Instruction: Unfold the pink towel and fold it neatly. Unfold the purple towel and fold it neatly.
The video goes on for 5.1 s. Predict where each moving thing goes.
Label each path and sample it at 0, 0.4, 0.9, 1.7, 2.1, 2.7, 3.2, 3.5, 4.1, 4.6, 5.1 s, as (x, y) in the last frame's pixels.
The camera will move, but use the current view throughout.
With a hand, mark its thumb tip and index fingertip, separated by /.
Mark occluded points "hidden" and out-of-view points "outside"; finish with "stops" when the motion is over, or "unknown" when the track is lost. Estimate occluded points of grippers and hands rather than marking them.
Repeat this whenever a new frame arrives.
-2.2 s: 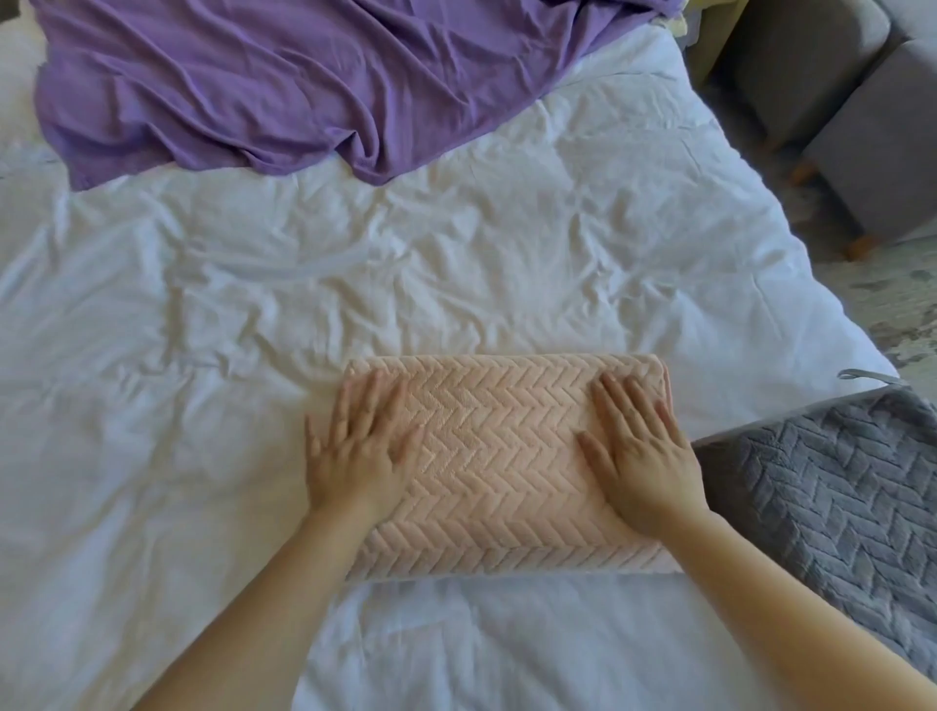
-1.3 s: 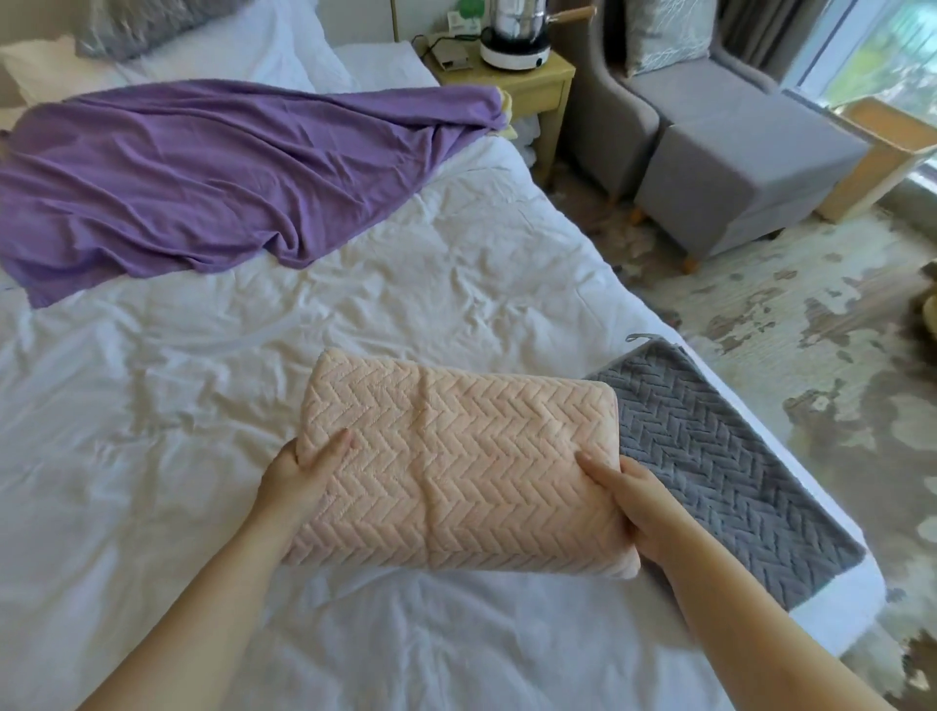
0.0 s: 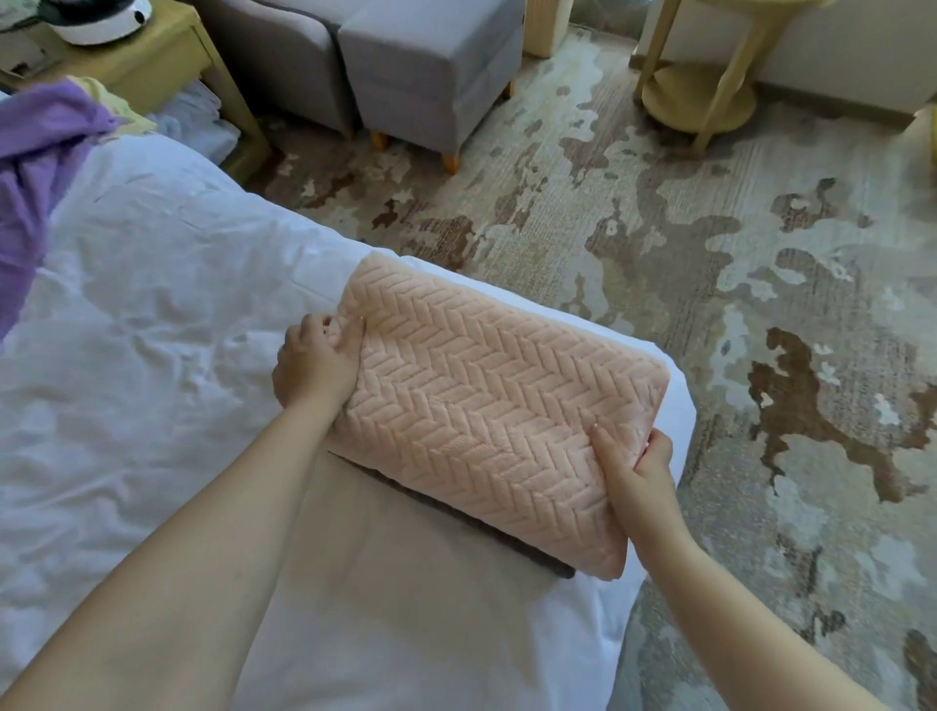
pink chevron towel: (490, 410) (491, 415) (340, 373) stops
purple towel with yellow band: (37, 183) (37, 183) (37, 183) (37, 183) (37, 183) (37, 183) (37, 183) (37, 183) outside outside hidden
left hand: (355, 316)/(325, 326) (368, 272)/(355, 293) (433, 356)/(435, 314) (446, 377)/(443, 323) (454, 373)/(447, 315) (134, 506)/(108, 482) outside outside outside outside unknown
right hand: (596, 423)/(627, 419) (646, 356)/(647, 393) (604, 358)/(644, 323) (486, 416)/(530, 362) (489, 413)/(528, 354) (384, 444)/(378, 400) (159, 494)/(150, 460) (12, 483)/outside outside outside unknown

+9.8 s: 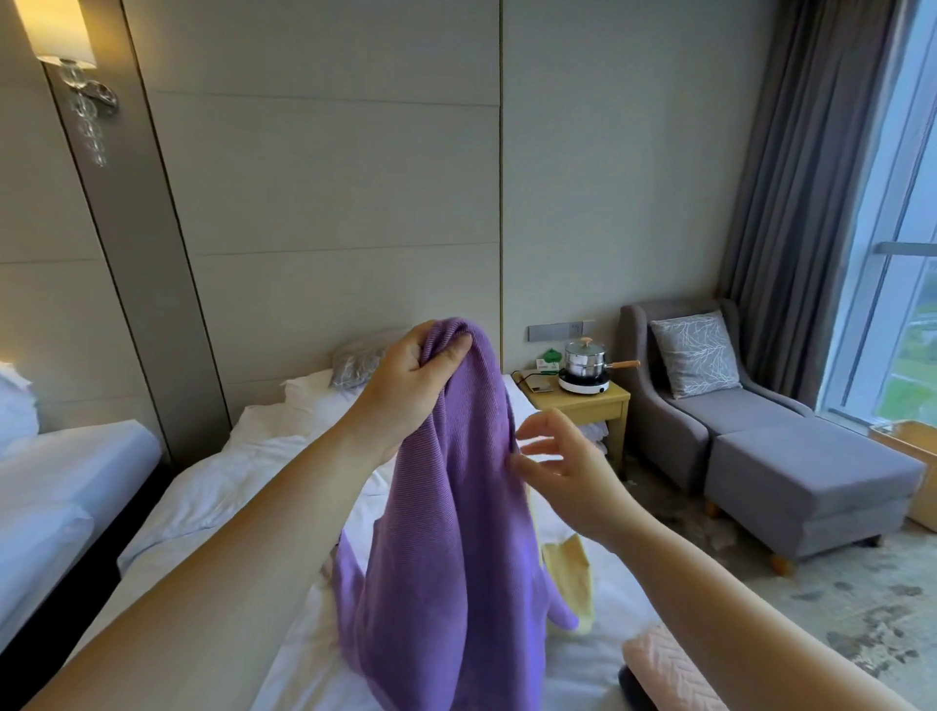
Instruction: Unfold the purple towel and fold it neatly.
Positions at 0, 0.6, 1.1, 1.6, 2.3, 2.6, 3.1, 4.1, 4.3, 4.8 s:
purple towel with yellow band: (457, 542) (454, 542) (445, 537) (455, 580) (451, 557) (460, 556) (472, 584) (458, 578) (461, 591) (457, 563)
left hand: (471, 333)/(480, 329) (472, 336)/(484, 333) (427, 305)/(429, 308) (454, 463)/(430, 408) (461, 383)/(472, 395) (447, 398)/(469, 404) (477, 460)/(491, 468) (444, 466)/(450, 468) (491, 478)/(478, 460) (471, 428)/(477, 398)
right hand: (513, 457)/(516, 444) (534, 442)/(519, 417) (494, 530)/(519, 537) (526, 459)/(518, 461) (527, 481)/(538, 491) (515, 461)/(497, 457) (492, 469)/(502, 469) (494, 450)/(491, 448) (483, 455)/(479, 451) (495, 421)/(494, 413)

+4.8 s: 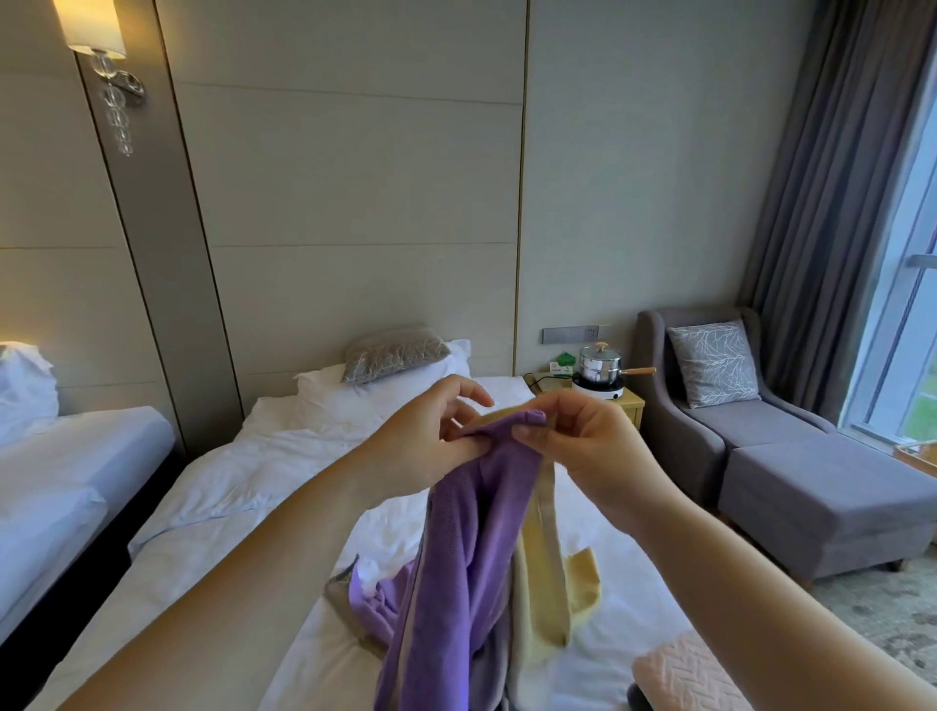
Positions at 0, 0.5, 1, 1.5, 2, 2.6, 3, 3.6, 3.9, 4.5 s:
purple towel with yellow band: (471, 579) (472, 571) (469, 562) (445, 526) (441, 527) (428, 539) (429, 542) (416, 536) (443, 610) (437, 544)
left hand: (490, 436)/(497, 405) (477, 401)/(483, 392) (497, 336)/(496, 355) (453, 281)/(451, 315) (438, 292)/(432, 325) (441, 296)/(439, 329) (434, 291)/(433, 323) (360, 309)/(357, 338) (499, 475)/(472, 482) (489, 343)/(471, 353)
right hand: (515, 430)/(516, 422) (519, 441)/(510, 446) (487, 463)/(494, 456) (530, 461)/(501, 455) (542, 442)/(519, 438) (459, 490)/(458, 475) (438, 516)/(444, 512) (517, 397)/(504, 405) (485, 450)/(481, 448) (499, 481)/(485, 472)

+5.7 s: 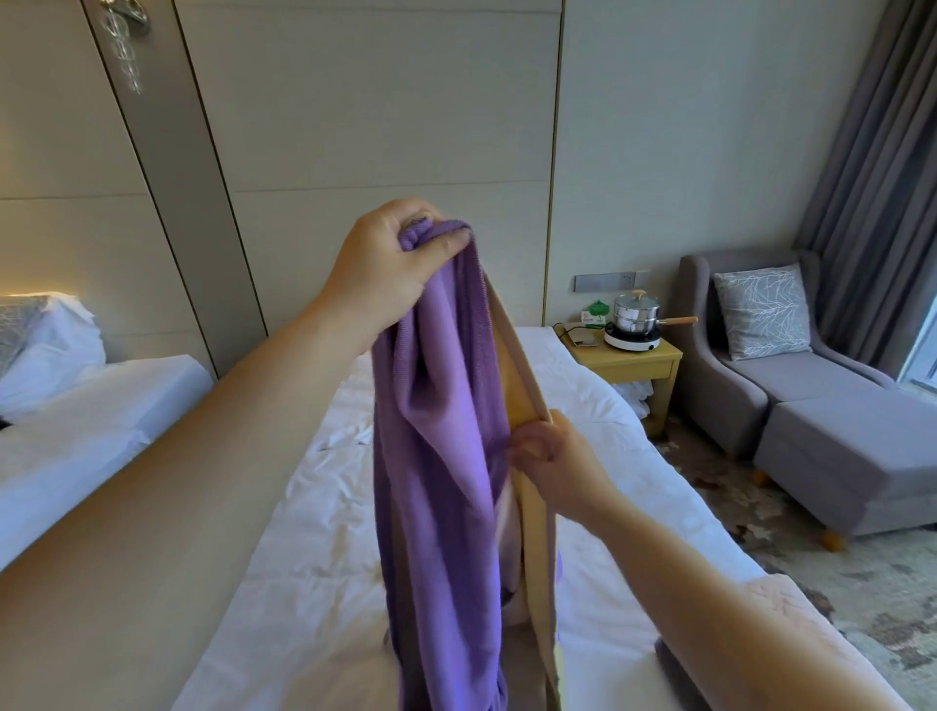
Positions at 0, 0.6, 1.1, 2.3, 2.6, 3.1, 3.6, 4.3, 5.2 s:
purple towel with yellow band: (457, 484) (504, 558) (494, 510) (484, 531) (467, 529) (470, 550) (488, 568) (481, 622) (492, 614)
left hand: (461, 229)/(445, 243) (563, 393)/(559, 394) (547, 264)/(541, 270) (511, 308)/(507, 318) (415, 308)/(419, 313) (356, 388)/(372, 382) (376, 433)/(391, 421) (471, 403)/(484, 391) (544, 432)/(532, 413)
right hand: (511, 455)/(501, 450) (544, 361)/(538, 366) (567, 463)/(553, 460) (632, 520)/(637, 518) (633, 504)/(635, 507) (660, 446)/(663, 442) (667, 420)/(685, 401) (547, 462)/(533, 440) (555, 442)/(539, 431)

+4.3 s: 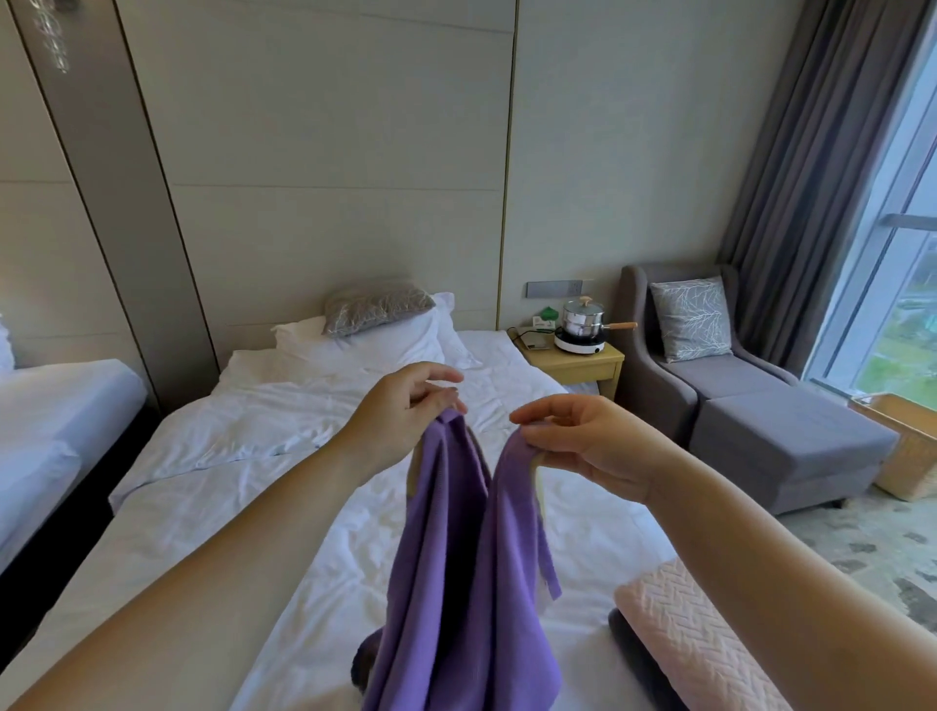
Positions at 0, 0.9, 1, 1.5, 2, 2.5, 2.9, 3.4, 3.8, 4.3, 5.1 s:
purple towel with yellow band: (468, 586) (479, 577) (481, 578) (480, 582) (481, 585) (482, 579) (475, 509) (474, 485) (431, 501) (457, 475) (461, 421)
left hand: (453, 390)/(465, 379) (524, 410)/(510, 397) (509, 416)/(510, 402) (520, 417)/(530, 395) (531, 409)/(527, 416) (539, 411)/(529, 399) (445, 261)/(448, 255) (309, 261)/(313, 264) (246, 280)/(255, 279) (230, 293)/(238, 293) (216, 228)/(222, 233)
right hand: (523, 441)/(511, 421) (530, 423)/(516, 413) (530, 423)/(517, 414) (511, 423)/(521, 424) (507, 439)/(517, 437) (509, 419)/(519, 423) (532, 470)/(519, 471) (546, 399)/(545, 394) (643, 480)/(650, 485) (655, 369)/(671, 364) (674, 251)/(678, 294)

